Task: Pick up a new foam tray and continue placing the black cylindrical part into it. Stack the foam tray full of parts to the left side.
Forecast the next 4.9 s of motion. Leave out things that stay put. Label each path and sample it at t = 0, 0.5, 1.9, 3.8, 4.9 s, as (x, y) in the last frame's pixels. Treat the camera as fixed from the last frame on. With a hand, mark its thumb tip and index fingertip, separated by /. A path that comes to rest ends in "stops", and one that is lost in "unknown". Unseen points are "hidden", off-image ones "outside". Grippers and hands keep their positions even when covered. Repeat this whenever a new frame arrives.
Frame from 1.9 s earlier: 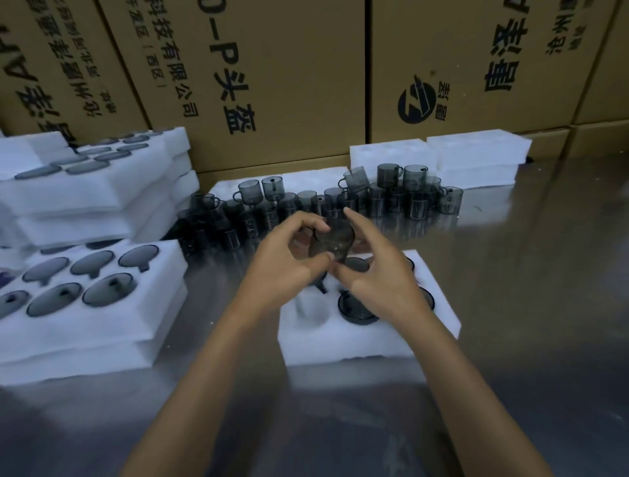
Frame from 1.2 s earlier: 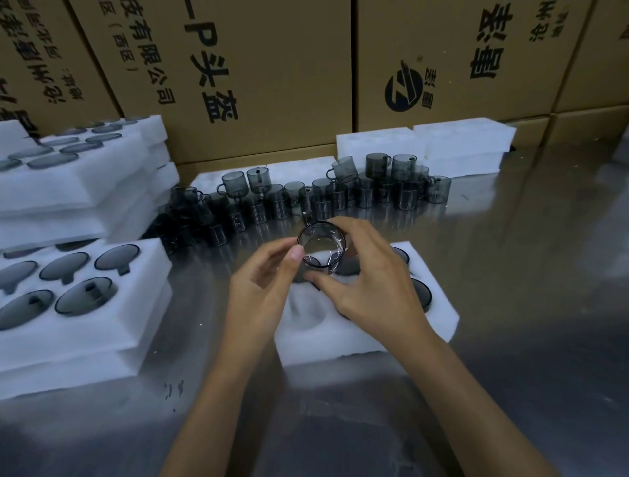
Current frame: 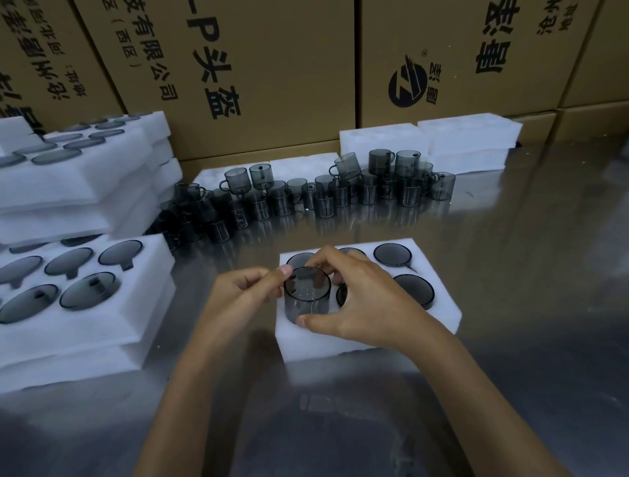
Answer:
white foam tray: (364, 303) (364, 303) (367, 297) (80, 251) (80, 251)
white foam tray: (469, 132) (469, 132) (469, 132) (469, 132) (474, 109)
left hand: (289, 267)/(281, 299) (295, 286)/(280, 265) (307, 293)/(308, 255) (383, 251)/(379, 239) (397, 194)/(393, 213)
right hand: (297, 320)/(306, 271) (321, 278)/(329, 242) (408, 246)/(422, 278) (343, 185)/(340, 180) (458, 126)/(448, 108)

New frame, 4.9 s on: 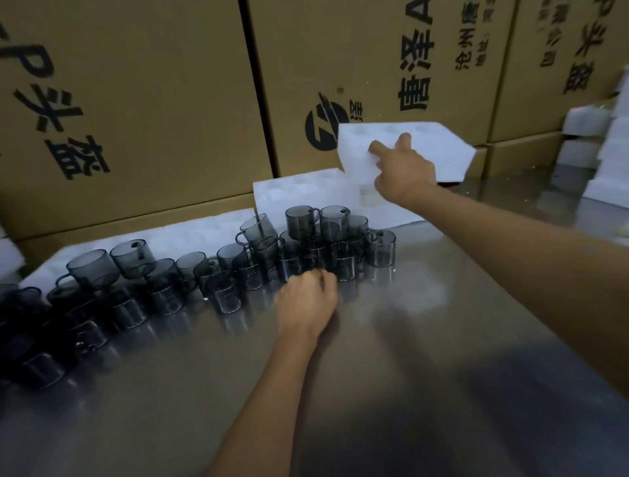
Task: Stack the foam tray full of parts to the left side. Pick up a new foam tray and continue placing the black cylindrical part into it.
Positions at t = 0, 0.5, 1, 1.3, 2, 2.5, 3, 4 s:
white foam tray: (405, 152) (388, 341) outside (291, 471) (291, 471) outside outside outside
smoky glass cup: (334, 222) (334, 222) (334, 222) (333, 226) (314, 207) (253, 396) (158, 447) outside
left hand: (325, 270)/(323, 296) (224, 365)/(235, 356) (176, 475)/(153, 396) (148, 381)/(155, 358) (208, 352)/(220, 333) outside/(192, 401) outside/(130, 432) outside/(144, 474)
right hand: (389, 173)/(375, 151) (353, 363)/(316, 305) (256, 398)/(265, 370) (337, 264)/(336, 235) (317, 221)/(313, 215) (245, 424)/(248, 446) outside outside

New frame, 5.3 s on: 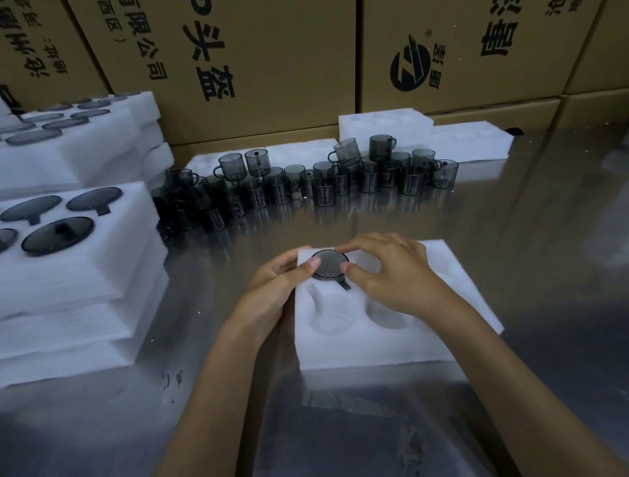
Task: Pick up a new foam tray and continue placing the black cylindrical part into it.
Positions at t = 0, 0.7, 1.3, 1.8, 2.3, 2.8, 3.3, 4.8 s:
smoky glass cup: (329, 266) (319, 238) stops
smoky glass cup: (380, 148) (379, 147) (373, 147) (363, 185) (377, 213) (366, 223) (363, 226) (365, 236)
left hand: (318, 262)/(322, 252) (283, 211)/(300, 223) (282, 210)/(298, 221) (335, 211)/(345, 180) (370, 239)/(360, 187) (346, 246)/(353, 193) (353, 241)/(349, 197) (356, 234)/(353, 217)
right hand: (341, 259)/(333, 245) (379, 171)/(375, 148) (379, 151)/(379, 144) (362, 211)/(372, 201) (408, 201)/(403, 184) (405, 235)/(383, 217) (414, 239)/(385, 220) (401, 246)/(371, 231)

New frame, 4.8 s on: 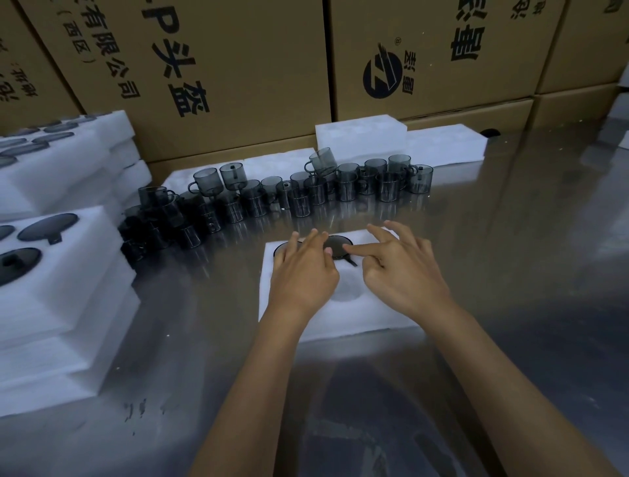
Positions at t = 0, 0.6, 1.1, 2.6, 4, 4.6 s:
smoky glass cup: (336, 248) (320, 257) stops
smoky glass cup: (322, 161) (319, 163) (321, 158) (384, 225) (378, 241) (372, 257)
left hand: (326, 247)/(324, 229) (322, 237)/(331, 240) (324, 235)/(325, 242) (390, 247)/(380, 208) (373, 231)/(364, 224) (356, 245)/(360, 240)
right hand: (370, 257)/(341, 243) (323, 182)/(317, 153) (324, 170)/(326, 159) (405, 227)/(388, 208) (395, 239)/(393, 224) (386, 250)/(383, 243)

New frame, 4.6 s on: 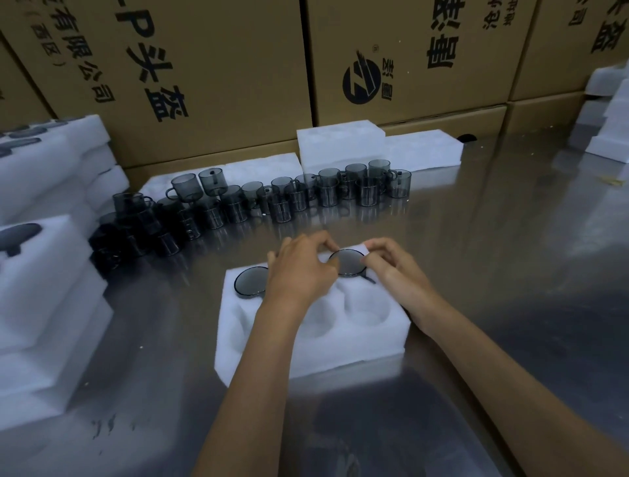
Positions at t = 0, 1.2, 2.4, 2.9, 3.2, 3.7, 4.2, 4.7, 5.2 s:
smoky glass cup: (187, 188) (190, 185) (272, 270) (247, 308) (239, 330) (239, 335) (248, 334) (250, 334) (255, 340)
left hand: (332, 251)/(336, 246) (217, 187)/(214, 177) (291, 292)/(276, 232) (231, 255)/(237, 273) (233, 294)/(237, 295) (232, 307)/(237, 299) (241, 317)/(230, 265) (245, 310)/(220, 262) (183, 233)/(152, 209)
right hand: (362, 256)/(359, 248) (348, 210)/(350, 225) (287, 255)/(289, 211) (262, 276)/(266, 295) (248, 301)/(260, 320) (239, 298)/(258, 283) (244, 306)/(278, 266) (246, 309)/(279, 273) (254, 250)/(277, 278)

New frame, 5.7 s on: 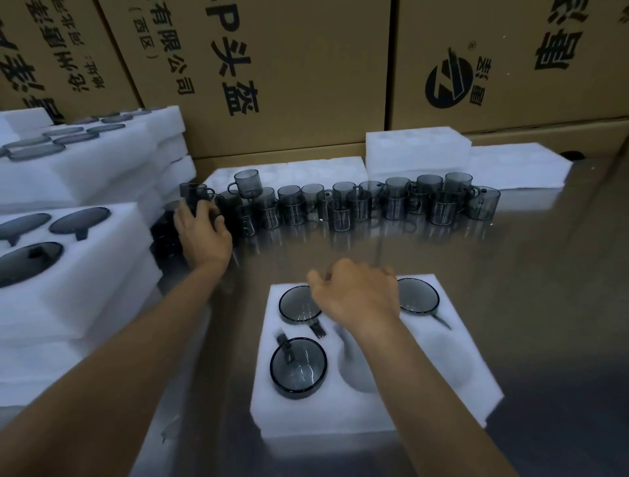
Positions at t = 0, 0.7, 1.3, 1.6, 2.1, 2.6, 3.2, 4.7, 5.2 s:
smoky glass cup: (187, 218) (336, 262) (364, 295) (369, 355) (367, 356) (367, 368) (370, 370) (354, 343) (354, 343)
smoky glass cup: (195, 194) (195, 194) (195, 194) (195, 194) (195, 194) (195, 194) (195, 194) (194, 192) (224, 183)
left hand: (217, 220)/(214, 216) (352, 287)/(310, 213) (388, 332)/(355, 265) (392, 363)/(365, 312) (378, 396)/(362, 326) (349, 364)/(359, 340) (358, 388)/(360, 349) (209, 197)/(195, 192) (239, 190)/(230, 190)
right hand: (319, 264)/(334, 297) (365, 244)/(352, 230) (381, 280)/(374, 278) (386, 302)/(394, 335) (381, 321)/(403, 347) (378, 342)/(372, 284) (371, 358)/(365, 285) (432, 248)/(417, 247) (444, 256)/(429, 253)

